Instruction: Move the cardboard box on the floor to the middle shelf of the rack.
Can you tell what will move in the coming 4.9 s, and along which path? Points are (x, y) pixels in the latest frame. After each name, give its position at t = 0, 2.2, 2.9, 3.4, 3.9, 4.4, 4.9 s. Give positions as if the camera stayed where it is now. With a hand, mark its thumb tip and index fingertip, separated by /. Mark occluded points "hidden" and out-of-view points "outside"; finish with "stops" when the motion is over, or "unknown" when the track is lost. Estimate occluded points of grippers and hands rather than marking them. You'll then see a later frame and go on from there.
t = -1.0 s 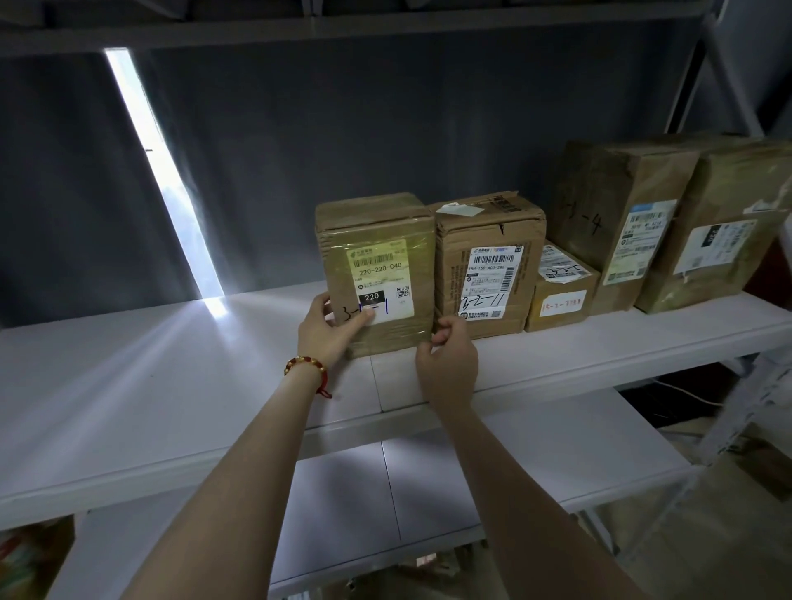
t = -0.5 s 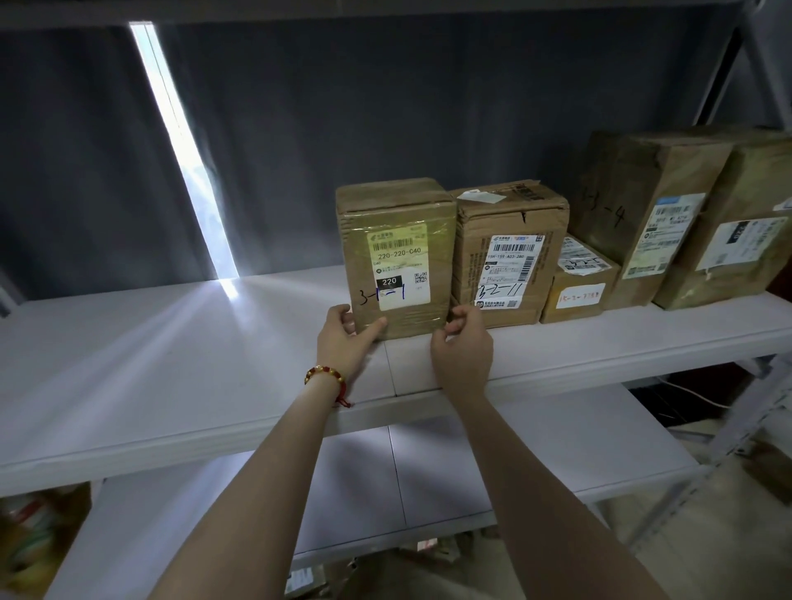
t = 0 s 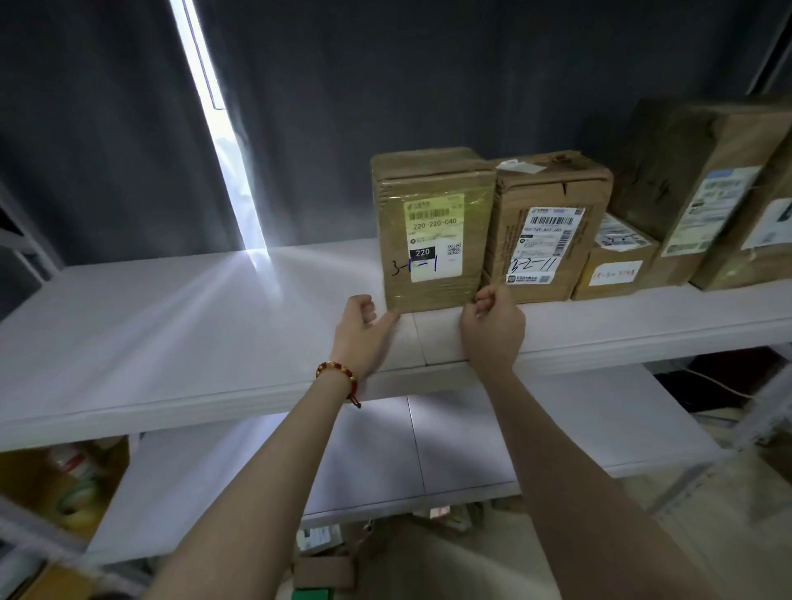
low taped cardboard box with torn corner: hidden (464, 534) (459, 522) (452, 549) (460, 558) (459, 557) (449, 560)
left hand: (396, 311)/(373, 299) (455, 534)/(448, 525) (455, 516)/(443, 498) (452, 532)/(441, 531) (434, 526)/(420, 505) (435, 532)/(418, 509) (452, 546)/(441, 548)
right hand: (477, 308)/(476, 299) (477, 528)/(477, 529) (452, 531)/(458, 517) (450, 537)/(459, 536) (450, 543)/(473, 529) (447, 562)/(476, 534) (451, 557)/(462, 554)

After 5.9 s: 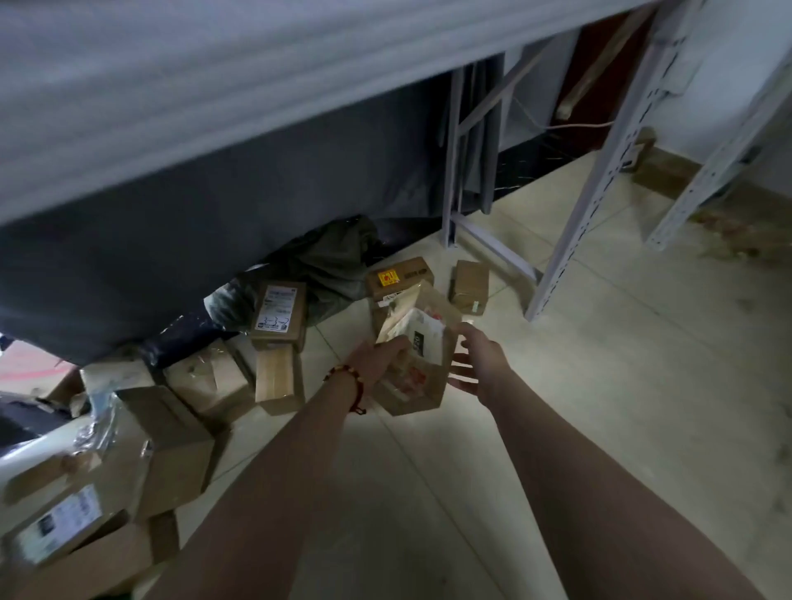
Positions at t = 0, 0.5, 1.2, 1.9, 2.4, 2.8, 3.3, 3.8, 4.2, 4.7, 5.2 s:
low taped cardboard box with torn corner: (415, 350) (625, 256) hidden hidden hidden hidden hidden hidden hidden hidden hidden
left hand: (414, 337)/(406, 352) (679, 227)/(536, 246) unknown
right hand: (451, 330)/(450, 346) (730, 152)/(700, 290) unknown

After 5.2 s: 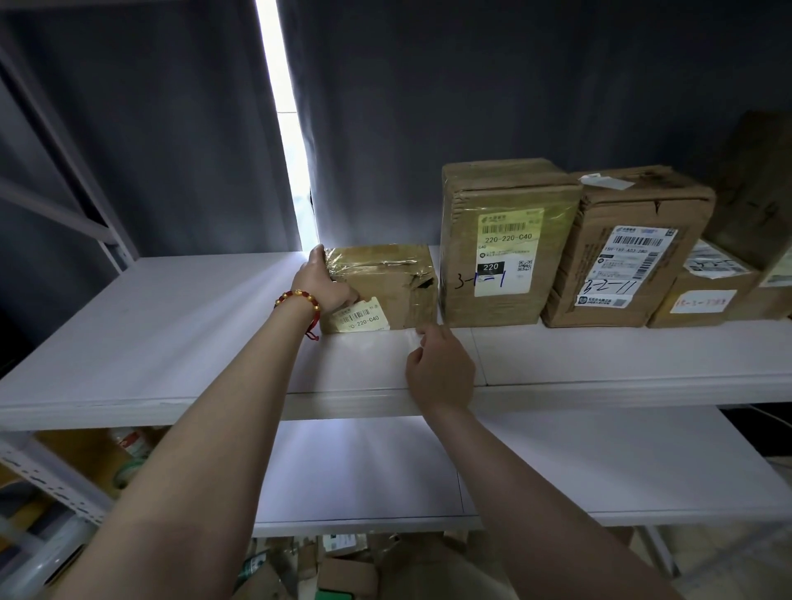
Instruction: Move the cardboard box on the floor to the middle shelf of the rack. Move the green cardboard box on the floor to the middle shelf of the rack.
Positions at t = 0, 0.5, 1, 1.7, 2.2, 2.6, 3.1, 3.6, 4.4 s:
left hand: (353, 293)/(321, 246) (361, 292)/(330, 251) (389, 301)/(367, 242) (400, 308)/(380, 250) (410, 312)/(387, 250) (425, 333)/(396, 274) (283, 432)/(247, 371) outside/(138, 554) outside
right hand: (424, 348)/(419, 328) (423, 351)/(417, 332) (423, 355)/(415, 341) (424, 353)/(415, 340) (435, 350)/(428, 340) (421, 362)/(418, 360) (291, 449)/(300, 477) (263, 582)/outside outside

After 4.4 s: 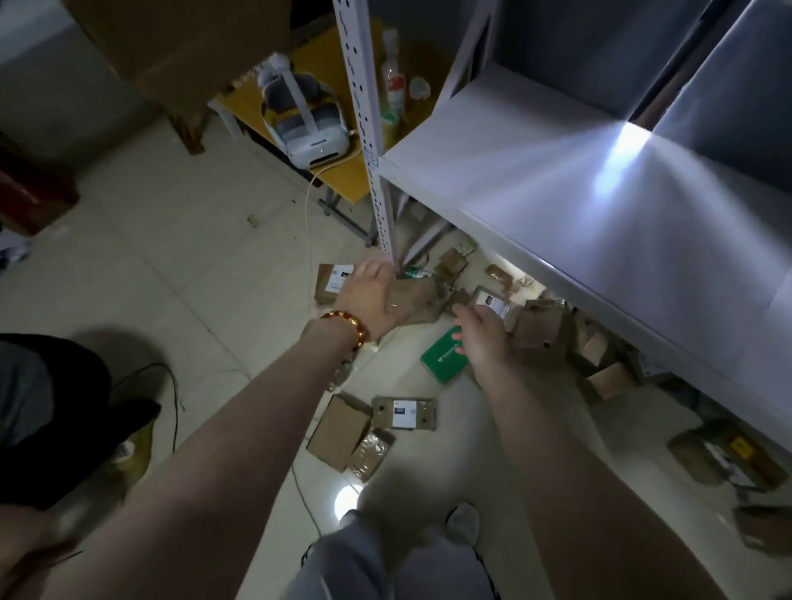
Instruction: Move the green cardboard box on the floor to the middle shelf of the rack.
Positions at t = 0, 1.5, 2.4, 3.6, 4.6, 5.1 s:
green cardboard box: (445, 355) (448, 353) (424, 322) (335, 133) outside hidden
left hand: (409, 306)/(396, 267) (427, 339)/(424, 322) (393, 305)/(391, 314) (290, 174)/(310, 175) outside unknown
right hand: (455, 303)/(453, 314) (422, 348)/(465, 355) (447, 331)/(429, 322) (428, 201)/(427, 204) outside unknown

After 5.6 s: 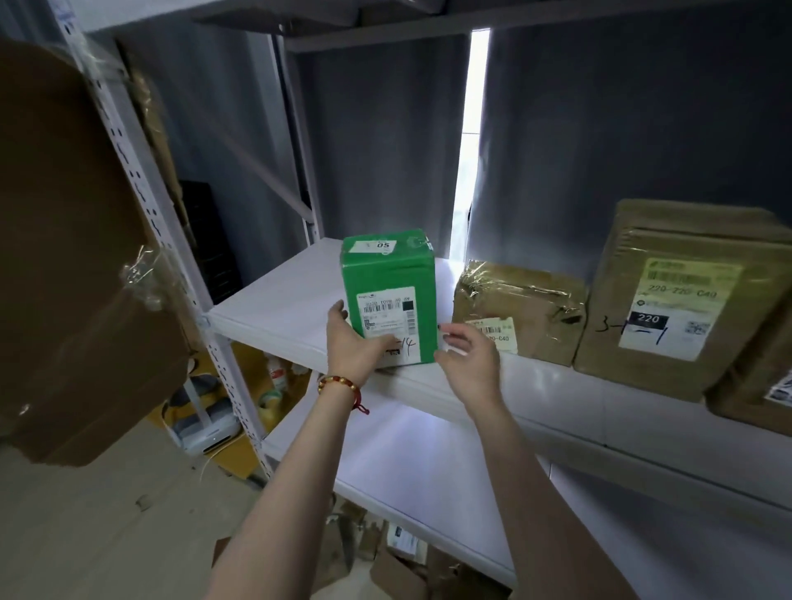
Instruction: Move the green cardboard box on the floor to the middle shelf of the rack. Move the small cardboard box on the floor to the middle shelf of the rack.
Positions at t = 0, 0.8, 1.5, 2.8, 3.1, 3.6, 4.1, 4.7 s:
green cardboard box: (390, 299) (396, 279) (417, 270) (418, 267) (418, 267) (418, 267) hidden hidden
left hand: (392, 339)/(349, 308) (443, 292)/(350, 271) (451, 292)/(399, 273) (526, 432)/(517, 413) (574, 558)/(567, 535) outside outside outside
right hand: (438, 352)/(441, 328) (457, 347)/(448, 340) (451, 348)/(441, 343) (557, 468)/(545, 479) outside outside outside outside

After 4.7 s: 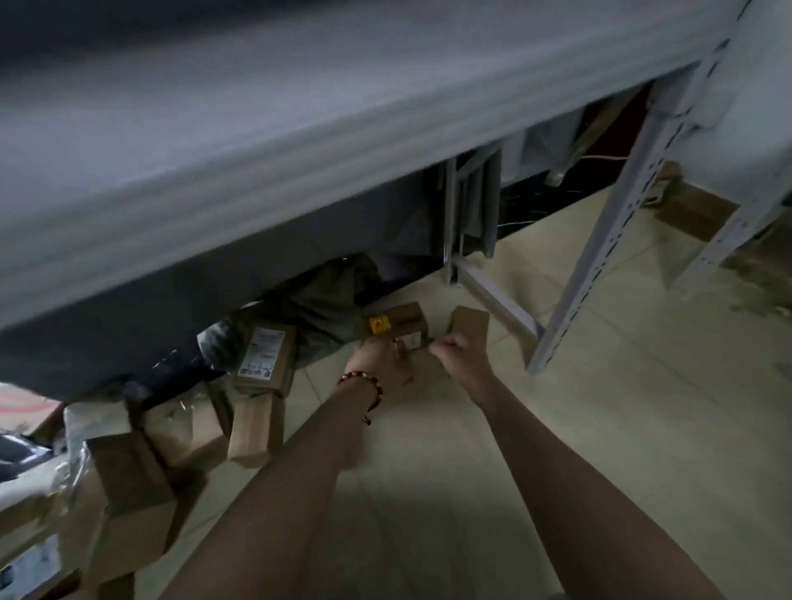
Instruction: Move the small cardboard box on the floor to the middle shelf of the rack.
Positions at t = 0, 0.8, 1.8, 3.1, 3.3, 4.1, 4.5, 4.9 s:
small cardboard box with 150 label: (396, 369) (392, 371) (420, 392) (717, 203) hidden hidden hidden hidden
left hand: (410, 363)/(393, 355) (383, 378)/(374, 354) (412, 395)/(393, 387) (673, 127)/(699, 192) unknown
right hand: (429, 347)/(434, 346) (425, 375)/(432, 372) (433, 371)/(439, 375) outside/(759, 136) unknown

